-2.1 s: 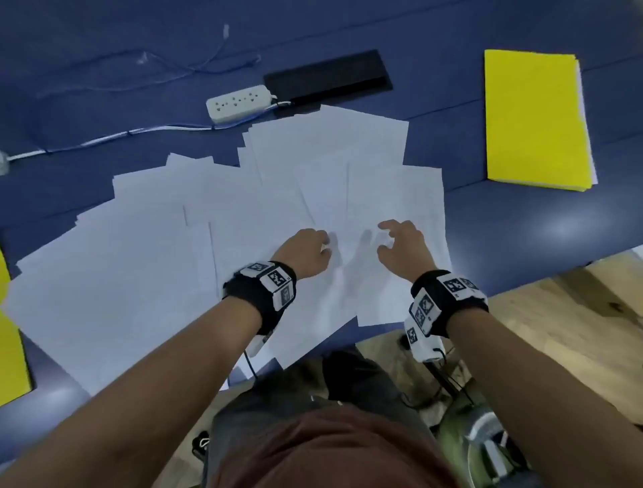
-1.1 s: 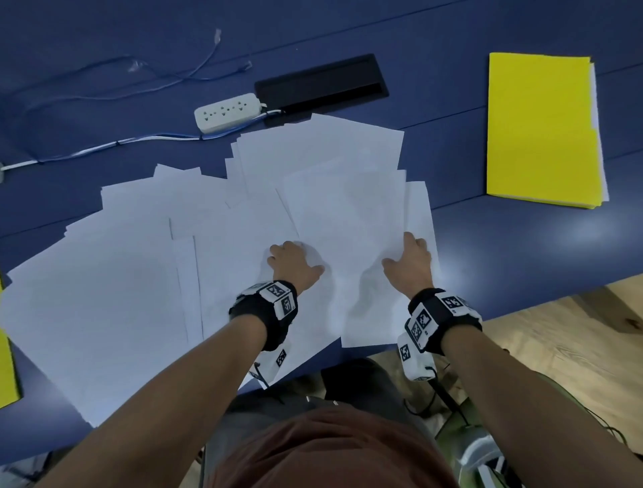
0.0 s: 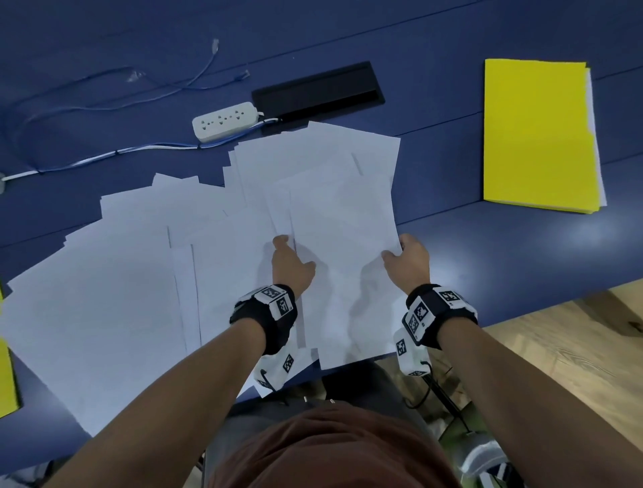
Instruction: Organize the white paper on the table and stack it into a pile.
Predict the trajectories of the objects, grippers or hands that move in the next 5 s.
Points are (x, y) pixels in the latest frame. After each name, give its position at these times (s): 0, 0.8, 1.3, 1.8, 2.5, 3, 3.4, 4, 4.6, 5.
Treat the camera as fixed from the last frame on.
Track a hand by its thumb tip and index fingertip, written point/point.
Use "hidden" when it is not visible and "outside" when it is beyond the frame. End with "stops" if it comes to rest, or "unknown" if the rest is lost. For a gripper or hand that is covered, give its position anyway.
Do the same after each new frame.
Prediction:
first bunch of white paper sheets: (337, 257) (246, 160) (216, 232) (213, 238) (206, 243) (207, 239) (202, 246) (194, 293) stops
left hand: (310, 263)/(288, 242) (195, 213)/(197, 189) (160, 273)/(165, 260) (150, 279)/(156, 269) (145, 279)/(152, 272) (150, 283)/(160, 276) (141, 280)/(148, 270) (144, 306)/(142, 302) (151, 309)/(120, 284) (207, 262)/(201, 246)
right hand: (388, 253)/(393, 252) (312, 212)/(312, 183) (266, 252)/(271, 230) (257, 257)/(261, 236) (254, 261)/(255, 241) (255, 262)/(257, 241) (250, 263)/(248, 241) (230, 293)/(234, 276) (241, 289)/(246, 257) (292, 257)/(297, 234)

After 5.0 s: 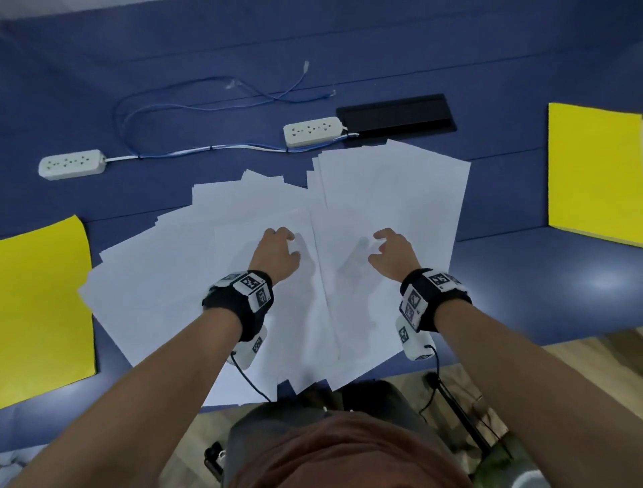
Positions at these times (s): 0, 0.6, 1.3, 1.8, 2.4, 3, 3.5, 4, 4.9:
second bunch of white paper sheets: (397, 211) (406, 209) (408, 210) (403, 211) (401, 208) (405, 193) (418, 141) (399, 138) (340, 124)
left hand: (296, 252)/(290, 238) (375, 219)/(357, 199) (382, 221)/(359, 210) (388, 221)/(356, 201) (389, 217)/(352, 198) (388, 193)/(363, 196) (384, 170)/(370, 161) (357, 168)/(346, 160) (277, 188)/(270, 171)
right hand: (373, 257)/(376, 237) (435, 235)/(445, 218) (432, 233)/(453, 221) (426, 228)/(445, 220) (431, 223)/(431, 219) (430, 207)/(433, 195) (443, 159)/(453, 147) (422, 163)/(438, 145) (376, 172)/(407, 145)

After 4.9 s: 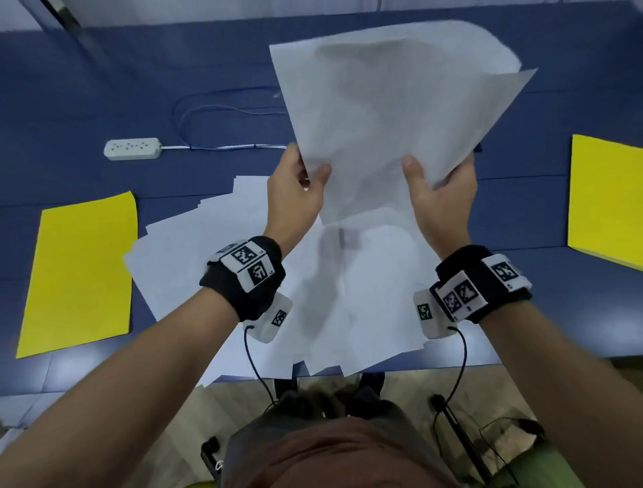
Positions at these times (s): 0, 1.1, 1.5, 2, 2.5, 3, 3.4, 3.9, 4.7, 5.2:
second bunch of white paper sheets: (384, 121) (333, 207) (308, 195) (295, 268) (297, 283) stops
third bunch of white paper sheets: hidden (407, 222) (407, 222) (407, 222) (407, 222) (407, 222) (407, 222) (407, 214) (403, 210) (429, 169)
left hand: (325, 168)/(320, 153) (277, 228)/(279, 223) (252, 219)/(253, 219) (240, 260)/(237, 251) (247, 276)/(245, 266) (255, 262)/(255, 254) (320, 226)/(319, 221) (375, 210)/(361, 197) (372, 204)/(359, 192) (385, 172)/(390, 162)
right hand: (413, 161)/(441, 142) (369, 225)/(371, 229) (355, 215)/(352, 205) (328, 262)/(331, 248) (336, 271)/(337, 252) (346, 265)/(349, 245) (395, 242)/(396, 227) (449, 234)/(457, 216) (432, 216)/(442, 207) (449, 188)/(473, 184)

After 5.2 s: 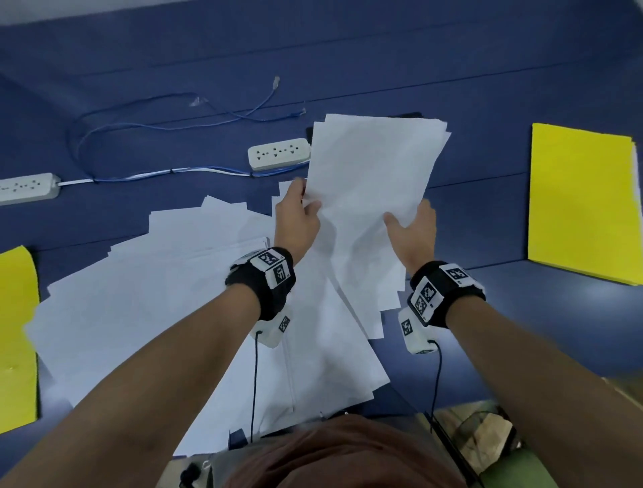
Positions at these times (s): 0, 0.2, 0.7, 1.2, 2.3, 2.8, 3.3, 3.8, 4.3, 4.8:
third bunch of white paper sheets: (367, 191) (362, 167) (300, 163) (235, 230) (204, 272) (200, 334) (213, 347) (210, 351) (207, 337) (157, 246)
left hand: (311, 206)/(315, 195) (300, 195)/(298, 174) (227, 197)/(220, 178) (171, 257)/(168, 242) (164, 302)/(165, 284) (150, 337)/(138, 315) (172, 354)/(148, 343) (184, 355)/(159, 351) (178, 351)/(163, 346) (127, 286)/(121, 264)
right hand: (390, 214)/(418, 203) (383, 203)/(406, 194) (332, 194)/(401, 168) (295, 241)/(312, 232) (258, 286)/(260, 261) (247, 323)/(258, 297) (260, 338)/(280, 307) (236, 339)/(265, 326) (247, 328)/(259, 304) (223, 262)/(226, 237)

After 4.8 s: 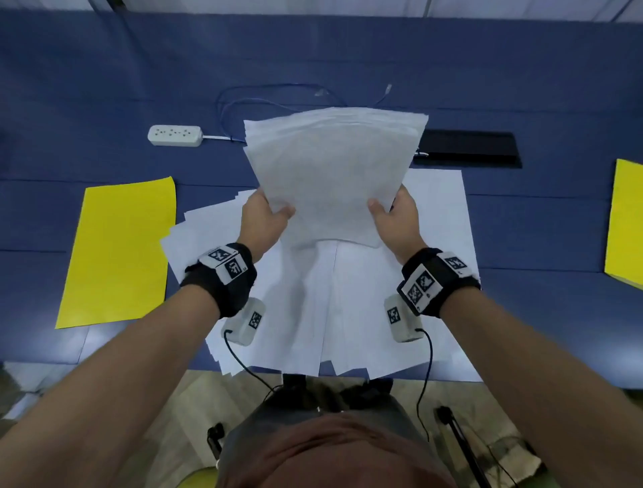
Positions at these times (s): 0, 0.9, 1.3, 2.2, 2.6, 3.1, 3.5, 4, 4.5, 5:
third bunch of white paper sheets: (334, 176) (348, 203) (362, 200) (479, 276) (466, 282) (457, 282) stops
fourth bunch of white paper sheets: (281, 297) (281, 297) (281, 297) (281, 297) (281, 297) (281, 297) (281, 297) (281, 297) (269, 286) (272, 288)
left hand: (290, 207)/(286, 192) (298, 227)/(299, 232) (313, 230)/(316, 232) (439, 279)/(436, 275) (429, 284)/(424, 279) (417, 280)/(415, 273) (371, 259)/(364, 251) (267, 266)/(258, 257) (249, 277)/(217, 268) (245, 283)/(237, 274)
right hand: (373, 202)/(376, 184) (387, 224)/(389, 207) (404, 230)/(403, 213) (526, 293)/(520, 284) (509, 294)/(506, 284) (498, 292)/(504, 271) (459, 268)/(463, 246) (351, 266)/(353, 252) (304, 276)/(320, 269) (310, 279)/(323, 265)

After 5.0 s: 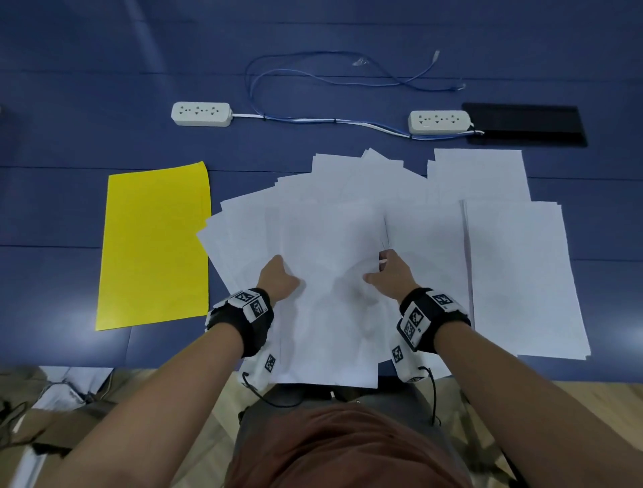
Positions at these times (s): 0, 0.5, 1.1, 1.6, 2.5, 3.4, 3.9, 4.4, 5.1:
fourth bunch of white paper sheets: (332, 287) (384, 194) (436, 208) (451, 208) (467, 221) (451, 212) (453, 195) (455, 194) (544, 223)
left hand: (296, 280)/(288, 271) (328, 213)/(325, 194) (379, 229)/(374, 213) (386, 225)/(381, 209) (400, 240)/(391, 229) (379, 234)/(381, 216) (389, 228)/(389, 202) (382, 221)/(384, 199) (469, 225)/(467, 217)
right hand: (366, 274)/(377, 259) (416, 211)/(418, 194) (469, 221)/(465, 204) (480, 221)/(475, 204) (489, 234)/(491, 213) (473, 230)/(488, 213) (470, 224)/(475, 206) (479, 224)/(478, 203) (578, 248)/(568, 232)

